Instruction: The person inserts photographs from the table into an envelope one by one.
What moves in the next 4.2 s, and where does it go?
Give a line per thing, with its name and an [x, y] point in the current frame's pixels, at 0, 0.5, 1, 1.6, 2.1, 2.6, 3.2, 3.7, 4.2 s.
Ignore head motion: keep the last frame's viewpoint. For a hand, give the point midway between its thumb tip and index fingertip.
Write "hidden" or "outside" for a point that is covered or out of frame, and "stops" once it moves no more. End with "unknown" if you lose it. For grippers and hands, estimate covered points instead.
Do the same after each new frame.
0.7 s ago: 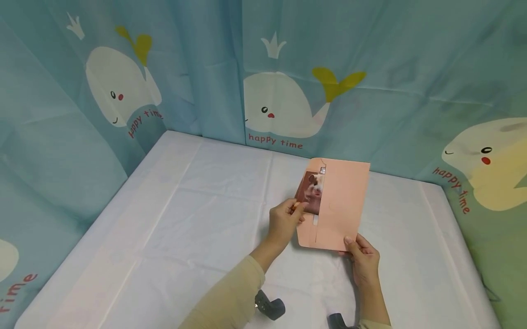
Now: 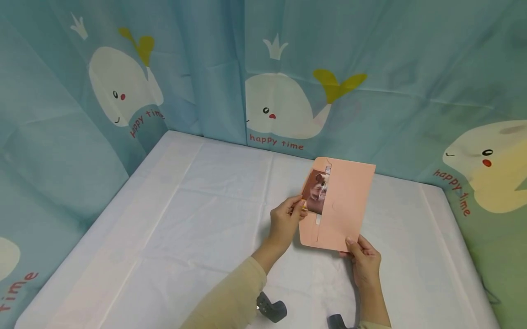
pink envelope: [339, 206] [340, 205] [341, 206] [341, 205] [341, 205] [347, 205] [341, 205] [345, 201] [359, 209]
brown pet photograph: [315, 192] [319, 194] [322, 195] [323, 194] [325, 193] [332, 191] [327, 193] [332, 189] [345, 195]
left hand: [303, 200] [310, 203] [315, 207] [315, 209] [319, 209] [326, 211] [323, 211] [311, 206] [280, 198]
right hand: [348, 236] [349, 236] [350, 236] [349, 236] [349, 235] [352, 236] [350, 235] [357, 231] [375, 235]

